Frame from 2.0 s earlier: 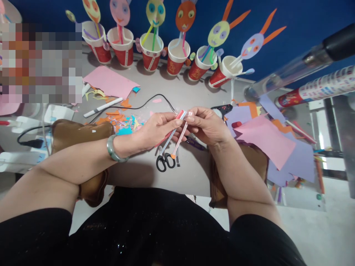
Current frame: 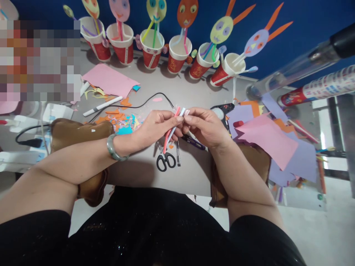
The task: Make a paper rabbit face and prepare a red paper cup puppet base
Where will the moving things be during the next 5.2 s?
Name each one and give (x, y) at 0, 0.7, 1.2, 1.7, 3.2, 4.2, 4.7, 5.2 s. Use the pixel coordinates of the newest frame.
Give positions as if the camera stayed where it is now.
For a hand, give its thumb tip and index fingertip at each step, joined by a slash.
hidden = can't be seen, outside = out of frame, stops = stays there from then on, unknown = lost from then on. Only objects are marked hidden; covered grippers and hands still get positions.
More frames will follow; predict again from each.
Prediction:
bundle of colored straws: (174, 127) (175, 123) (174, 127) (175, 128) (174, 132) (176, 136) (176, 136) (176, 131)
left hand: (189, 115)/(184, 128) (190, 113)/(182, 125) (189, 115)/(180, 128) (192, 116)/(183, 130) (191, 123)/(179, 134) (189, 130)/(181, 134) (190, 131)/(186, 135) (190, 127)/(184, 132)
right hand: (183, 117)/(184, 120) (183, 109)/(189, 115) (179, 115)/(184, 118) (180, 112)/(184, 119) (178, 116)/(183, 122) (177, 120)/(180, 121) (177, 121)/(177, 118) (182, 116)/(184, 118)

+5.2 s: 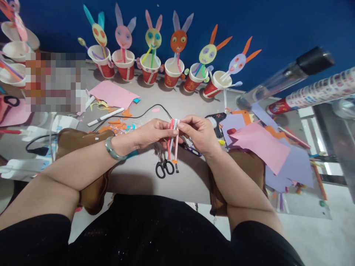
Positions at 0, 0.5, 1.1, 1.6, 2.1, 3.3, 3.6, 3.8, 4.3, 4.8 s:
bundle of colored straws: (172, 138) (172, 135) (173, 139) (174, 138) (172, 137) (169, 128) (173, 136) (173, 138) (166, 132) (165, 127)
left hand: (185, 135)/(180, 139) (176, 133)/(172, 138) (186, 137)/(180, 142) (184, 134)/(181, 141) (184, 124)/(180, 134) (176, 112)/(175, 119) (183, 123)/(181, 131) (185, 127)/(182, 135) (179, 119)/(177, 124) (174, 122)/(177, 117)
right hand: (177, 125)/(179, 127) (165, 133)/(180, 129) (173, 126)/(180, 125) (183, 118)/(179, 124) (183, 114)/(179, 124) (220, 97)/(215, 97) (176, 118)/(176, 118) (175, 120)/(176, 123) (216, 113)/(214, 105) (209, 124)/(211, 124)

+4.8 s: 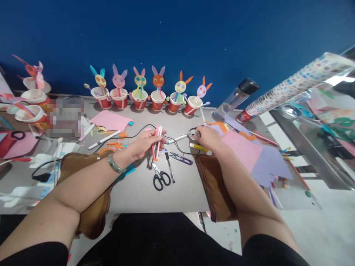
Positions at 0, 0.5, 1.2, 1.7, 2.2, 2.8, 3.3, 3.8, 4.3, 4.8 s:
bundle of colored straws: (157, 142) (156, 140) (154, 138) (153, 137) (151, 134) (151, 136) (150, 135) (151, 136) stops
roll of clear tape: (194, 134) (183, 120) (174, 135) (176, 132) (181, 125) (173, 126) (166, 127) (167, 125) (180, 118) (180, 119)
left hand: (163, 137)/(165, 133) (164, 135)/(166, 133) (169, 136)/(160, 142) (166, 137)/(161, 142) (163, 134)/(157, 136) (160, 133)/(155, 135) (160, 131)/(154, 134) (161, 133)/(156, 136) (165, 136)/(160, 141) (163, 135)/(158, 139)
right hand: (193, 136)/(195, 135) (180, 120)/(184, 119) (173, 133)/(171, 132) (174, 132)/(171, 130) (178, 126)/(181, 121) (169, 130)/(171, 129) (164, 137)/(168, 127) (162, 137)/(163, 116) (174, 130)/(170, 124) (170, 134)/(170, 121)

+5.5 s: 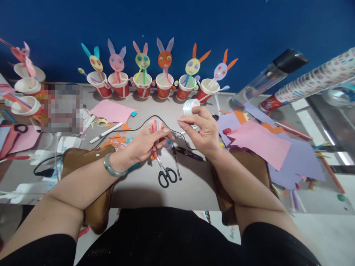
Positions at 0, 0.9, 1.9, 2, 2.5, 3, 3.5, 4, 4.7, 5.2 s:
bundle of colored straws: (156, 136) (161, 137) (162, 139) (162, 139) (162, 136) (160, 140) (164, 141) (165, 141) (163, 139) (161, 137)
roll of clear tape: (191, 108) (186, 116) (177, 119) (177, 119) (176, 119) (177, 118) (179, 118) (180, 115) (177, 116) (176, 117)
left hand: (172, 128)/(166, 135) (172, 126)/(171, 132) (171, 126)/(171, 135) (169, 125)/(171, 135) (168, 124)/(170, 136) (169, 126)/(164, 130) (171, 128)/(168, 133) (171, 127)/(168, 128) (169, 125)/(165, 127) (167, 123)/(166, 126)
right hand: (180, 123)/(176, 120) (178, 130)/(182, 132) (168, 128)/(177, 133) (168, 128)/(177, 132) (168, 129)/(175, 131) (168, 130)/(174, 132) (168, 130)/(179, 131) (170, 129)/(178, 129) (171, 128)/(172, 127) (170, 130)/(171, 129)

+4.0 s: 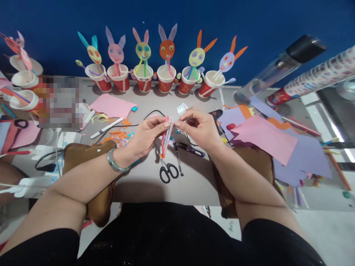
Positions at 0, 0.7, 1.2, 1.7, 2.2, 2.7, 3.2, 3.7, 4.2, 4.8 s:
bundle of colored straws: (166, 137) (164, 134) (162, 133) (166, 131) (164, 131) (165, 123) (165, 120) (165, 120) (163, 120) (161, 129)
roll of clear tape: (183, 109) (180, 110) (178, 111) (178, 112) (179, 113) (176, 117) (174, 127) (175, 127) (174, 123) (174, 122)
left hand: (173, 121)/(170, 123) (171, 120)/(167, 122) (169, 118)/(168, 121) (171, 121)/(167, 124) (173, 131)/(173, 124) (169, 126)/(169, 119) (167, 123)/(169, 117) (167, 122)/(170, 119) (168, 119)/(167, 120) (172, 118)/(167, 122)
right hand: (172, 124)/(180, 124) (173, 123)/(174, 122) (172, 125)/(173, 124) (170, 127)/(172, 126) (169, 128)/(171, 127) (169, 133)/(165, 125) (170, 133)/(162, 120) (173, 131)/(163, 119) (174, 129)/(170, 112) (171, 124)/(174, 117)

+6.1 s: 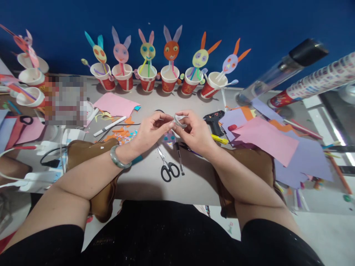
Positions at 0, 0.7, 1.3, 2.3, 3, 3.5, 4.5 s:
bundle of colored straws: (168, 125) (167, 122) (159, 134) (166, 138) (162, 133) (159, 139) (160, 136)
left hand: (176, 122)/(172, 121) (171, 122)/(170, 120) (171, 120)/(170, 123) (176, 125)/(170, 125) (176, 123)/(170, 125) (177, 121)/(169, 124) (171, 119)/(164, 121)
right hand: (169, 127)/(174, 116) (173, 132)/(171, 116) (172, 131)/(172, 115) (175, 128)/(175, 117) (171, 128)/(175, 118) (168, 126)/(173, 116) (199, 154)/(194, 147)

